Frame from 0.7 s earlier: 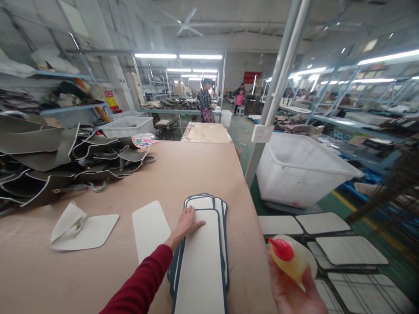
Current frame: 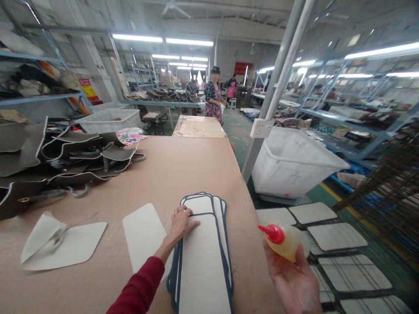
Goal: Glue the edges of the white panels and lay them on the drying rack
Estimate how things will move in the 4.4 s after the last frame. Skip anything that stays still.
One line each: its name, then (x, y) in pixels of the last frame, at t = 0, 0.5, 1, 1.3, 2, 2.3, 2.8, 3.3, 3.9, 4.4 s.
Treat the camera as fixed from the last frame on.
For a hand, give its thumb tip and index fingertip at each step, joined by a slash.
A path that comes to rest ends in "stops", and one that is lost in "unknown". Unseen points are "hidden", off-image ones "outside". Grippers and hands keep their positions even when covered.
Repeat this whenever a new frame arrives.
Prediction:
glue squeeze bottle with red nozzle: (285, 242) (316, 253) hidden hidden hidden hidden hidden hidden hidden hidden
white panel with dark blue border: (202, 266) (213, 262) (229, 277) outside outside outside outside outside outside outside
left hand: (197, 221)/(193, 215) (206, 221)/(203, 218) (278, 258)/(282, 271) outside outside unknown
right hand: (297, 238)/(284, 230) (335, 256)/(315, 240) unknown

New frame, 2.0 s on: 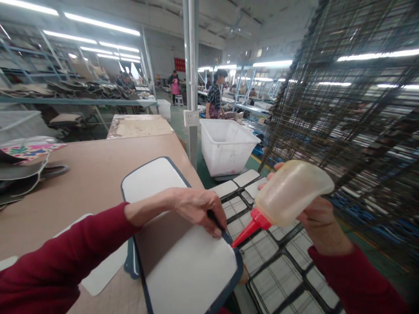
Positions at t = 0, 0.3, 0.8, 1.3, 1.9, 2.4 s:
white panel with dark blue border: (187, 262) (183, 264) (181, 271) (175, 262) (159, 239) (160, 240)
left hand: (220, 241)/(223, 243) (223, 247)/(229, 253) (220, 247)/(226, 253) (214, 236)/(219, 239) (204, 212)/(201, 218) (198, 204)/(193, 211)
right hand: (301, 197)/(282, 167) (297, 198)/(276, 167) (299, 196)/(276, 170) (304, 204)/(280, 173) (291, 199)/(292, 175) unknown

